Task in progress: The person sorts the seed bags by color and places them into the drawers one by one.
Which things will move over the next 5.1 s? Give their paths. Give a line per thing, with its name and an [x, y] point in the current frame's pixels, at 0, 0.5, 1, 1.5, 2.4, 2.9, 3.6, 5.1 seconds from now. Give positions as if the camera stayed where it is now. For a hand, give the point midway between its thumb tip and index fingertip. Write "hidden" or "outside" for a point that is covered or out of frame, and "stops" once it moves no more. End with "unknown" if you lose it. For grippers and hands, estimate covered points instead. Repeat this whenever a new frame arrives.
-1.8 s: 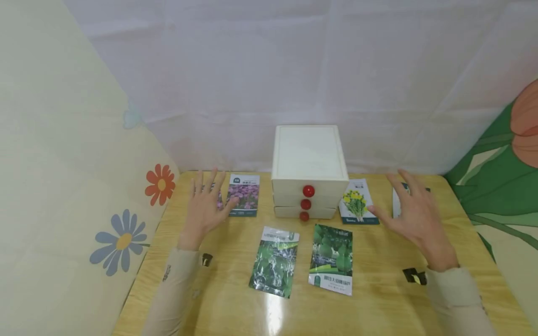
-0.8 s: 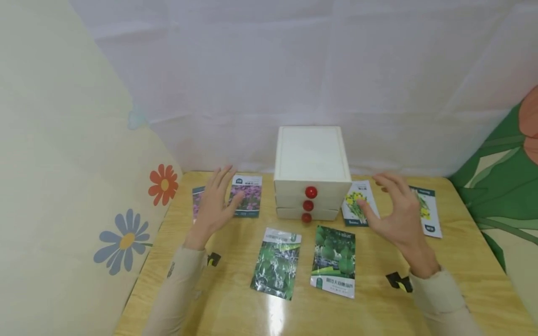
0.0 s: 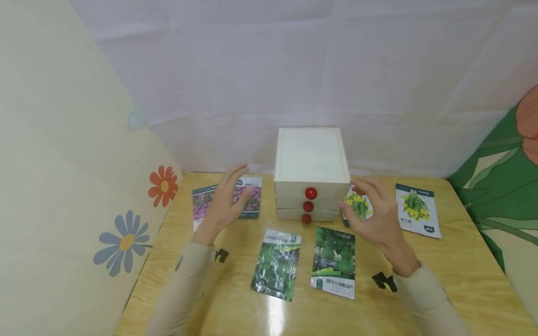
left hand: [252, 177] [260, 174] [268, 172] [276, 169] [282, 170] stops
right hand: [350, 192] [341, 194] [331, 193] [324, 194] [313, 195] [311, 197] [311, 199] [313, 210]

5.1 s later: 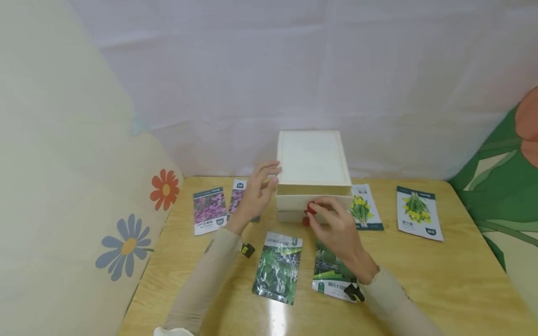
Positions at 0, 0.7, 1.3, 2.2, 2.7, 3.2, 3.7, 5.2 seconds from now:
white top drawer with red knob: [314, 199] [314, 202] [314, 205] [314, 210] [314, 212] [314, 215] [315, 216] [314, 219]
right hand: [313, 212] [311, 219] [312, 227] [311, 238] [312, 244] [312, 251] [312, 258] [309, 278]

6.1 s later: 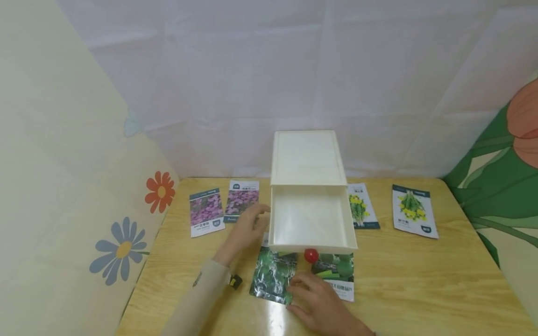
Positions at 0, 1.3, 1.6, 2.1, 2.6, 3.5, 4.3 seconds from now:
green seed packet: [275, 270] [274, 270] [273, 271] [272, 271] [273, 272] [274, 280] [284, 285]
left hand: [271, 216] [273, 241] [274, 240] [270, 241] [267, 240] [260, 249] [257, 258]
right hand: [288, 304] [289, 308] [289, 308] [290, 309] [295, 292] [302, 291] [312, 295]

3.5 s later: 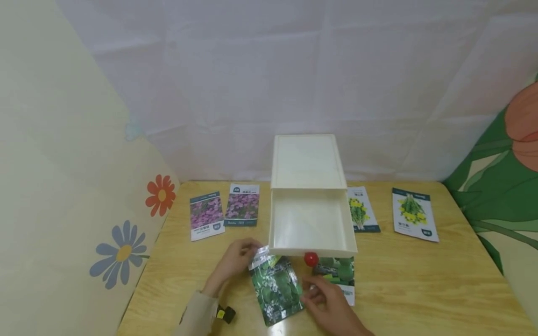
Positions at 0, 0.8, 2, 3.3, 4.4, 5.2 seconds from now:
green seed packet: [275, 283] [284, 288] [297, 286] [308, 294] [310, 300] [311, 296]
left hand: [260, 252] [258, 261] [266, 272] [274, 289] [269, 300] [268, 293]
right hand: [303, 294] [312, 298] [331, 289] [345, 292] [355, 300] [359, 295]

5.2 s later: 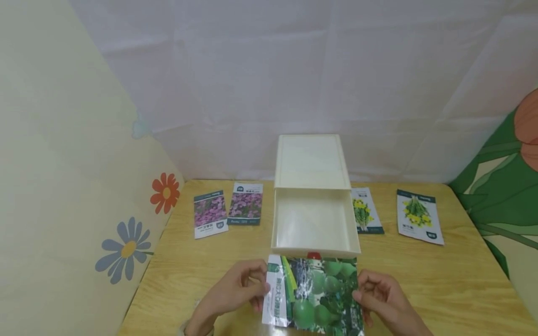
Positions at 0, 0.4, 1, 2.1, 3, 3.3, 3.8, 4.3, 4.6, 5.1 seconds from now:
green seed packet: [313, 296] [313, 285] [315, 262] [316, 235] [315, 217] [315, 216] [315, 213] [315, 208] [314, 205] [314, 203]
left hand: [269, 292] [271, 282] [273, 262] [276, 236] [277, 226] [278, 223] [279, 223] [281, 222] [280, 223] [280, 219]
right hand: [361, 297] [362, 288] [364, 277] [362, 248] [359, 235] [359, 235] [359, 232] [358, 227] [357, 224] [353, 219]

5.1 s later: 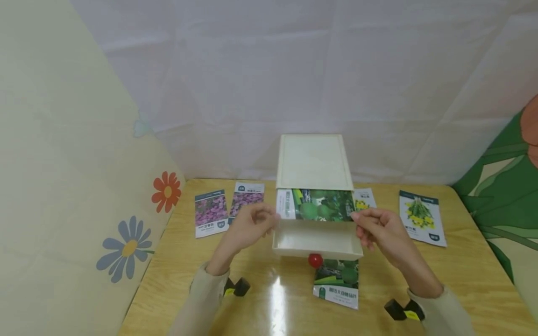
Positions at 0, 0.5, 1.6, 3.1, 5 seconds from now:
left hand: [281, 219] [281, 216] [282, 206] [289, 254] [326, 295]
right hand: [355, 220] [355, 218] [355, 208] [364, 224] unknown

